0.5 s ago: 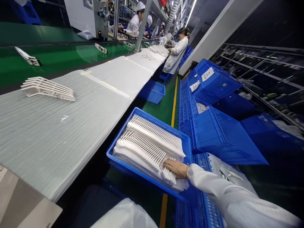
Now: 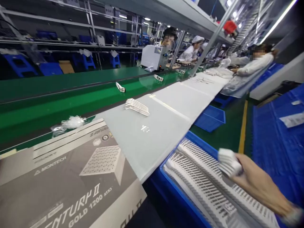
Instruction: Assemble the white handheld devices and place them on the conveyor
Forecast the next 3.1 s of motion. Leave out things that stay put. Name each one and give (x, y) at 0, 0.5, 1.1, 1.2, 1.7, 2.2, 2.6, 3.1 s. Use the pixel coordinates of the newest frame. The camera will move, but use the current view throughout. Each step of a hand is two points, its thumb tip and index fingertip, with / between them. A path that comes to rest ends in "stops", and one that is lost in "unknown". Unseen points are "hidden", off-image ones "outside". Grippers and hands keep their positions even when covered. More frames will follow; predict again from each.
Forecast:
stack of white plastic covers: (229, 163) (129, 116) (133, 114) (134, 114) (132, 114) (135, 112) (141, 108) (143, 107)
right hand: (226, 172)/(226, 154) (131, 123)/(132, 115) (130, 120)/(135, 106) (130, 119)/(136, 107) (130, 119)/(138, 107) (131, 115)/(138, 106) (138, 110)/(144, 100) (150, 116)/(153, 109)

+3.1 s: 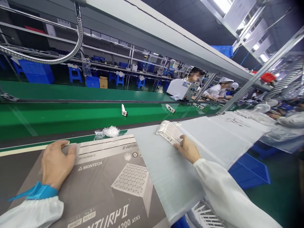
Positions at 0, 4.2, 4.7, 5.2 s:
white device body with green circuit board: (124, 110) hidden hidden (90, 140)
stack of white plastic covers: hidden outside outside (208, 225)
right hand: (177, 145)/(180, 139) outside outside unknown

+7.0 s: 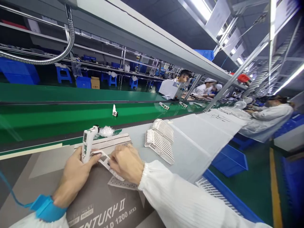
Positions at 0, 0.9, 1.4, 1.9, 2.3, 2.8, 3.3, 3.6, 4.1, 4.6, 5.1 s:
white device body with green circuit board: (88, 143) (62, 142) (46, 144) (22, 154) (20, 164) stops
white device body with green circuit board: (115, 111) (115, 111) (88, 111) (73, 126) (72, 150) (46, 142) (57, 141) (64, 142) (73, 144) (77, 140) (95, 139)
white plastic front cover: (107, 164) (63, 153) stops
white plastic front cover: hidden hidden hidden hidden hidden hidden hidden (152, 135) (121, 144) (95, 145) (100, 143)
stack of white plastic covers: (159, 145) (154, 137) stops
left hand: (102, 152)/(96, 148) (77, 147)/(72, 150) (55, 149)/(47, 153) (38, 153)/(18, 155) (93, 150)/(99, 147) (62, 142)/(69, 145) (65, 141)/(70, 145) (78, 139)/(80, 143) (96, 144)/(93, 140) (85, 139)/(88, 140) (97, 147)/(96, 139)
right hand: (109, 159)/(113, 159) (152, 137)/(158, 128) (99, 118)/(102, 114) (99, 114)/(97, 114) (103, 136)/(101, 133) (100, 133)/(101, 137) (140, 134)/(140, 135) (156, 141)/(156, 141) (119, 138)/(121, 137) (102, 141)/(101, 132) (100, 142)/(100, 136)

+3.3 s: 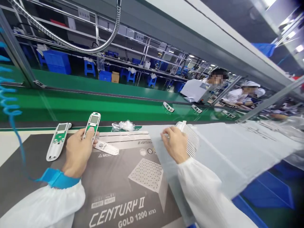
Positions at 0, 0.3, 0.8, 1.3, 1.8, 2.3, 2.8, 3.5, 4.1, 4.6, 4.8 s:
white device body with green circuit board: (58, 141) (58, 141) (58, 141) (58, 141) (58, 141) (58, 141) (58, 141) (61, 138) (63, 135) (71, 121) (63, 128)
white device body with green circuit board: (92, 127) (100, 129) (108, 133) (108, 129) (124, 132) (133, 140) (125, 136) (97, 112) (71, 104) stops
white plastic front cover: hidden (175, 138) (145, 141) (120, 137) (126, 136) (133, 142) (124, 139) (97, 112) (71, 104) stops
left hand: (95, 127)/(97, 132) (107, 128)/(106, 132) (123, 136)/(117, 131) (112, 129)/(113, 131) (122, 140)/(121, 131) (132, 149)/(127, 141) (128, 141)/(125, 130) (90, 108)/(88, 110) (71, 137)/(61, 138) (81, 122)/(82, 125) (69, 131)/(72, 131)
right hand: (161, 134)/(162, 135) (178, 145)/(178, 145) (144, 134)/(145, 133) (128, 134)/(125, 125) (126, 135)/(124, 129) (146, 123)/(132, 132) (129, 130)/(123, 133) (125, 133)/(124, 130) (124, 137)/(121, 136) (129, 130)/(128, 130) (134, 112)/(134, 109)

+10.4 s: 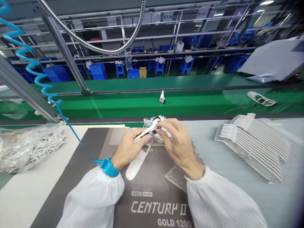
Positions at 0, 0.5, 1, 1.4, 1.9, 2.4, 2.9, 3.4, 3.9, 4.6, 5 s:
white device body with green circuit board: (148, 130) (115, 123) (116, 122) (151, 129) (156, 126) (160, 133) (152, 133) (99, 104) (89, 108) stops
white device body with green circuit board: (174, 147) (174, 147) (174, 147) (174, 147) (174, 147) (174, 147) (174, 147) (158, 137) (147, 144) (153, 148) (156, 150)
white device body with green circuit board: (162, 97) (162, 97) (162, 97) (162, 97) (162, 97) (162, 97) (162, 97) (162, 97) (139, 89) (159, 129) (153, 130)
white plastic front cover: (138, 161) (138, 161) (134, 153) (155, 133) (158, 130) (161, 136) (152, 136) (99, 104) (89, 108) stops
left hand: (149, 135)/(152, 132) (122, 121)/(125, 126) (120, 117)/(125, 123) (152, 135)/(153, 128) (155, 134)/(154, 125) (161, 143)/(154, 138) (159, 140)/(155, 127) (106, 103)/(103, 103) (132, 98)/(131, 98) (158, 134)/(154, 129) (148, 135)/(152, 130)
right hand: (160, 128)/(156, 125) (163, 124)/(163, 128) (145, 135)/(146, 134) (159, 130)/(155, 127) (162, 123)/(154, 120) (172, 116)/(161, 126) (159, 126)/(151, 130) (159, 137)/(155, 133) (153, 134)/(149, 136) (158, 126)/(155, 125) (162, 126)/(162, 125)

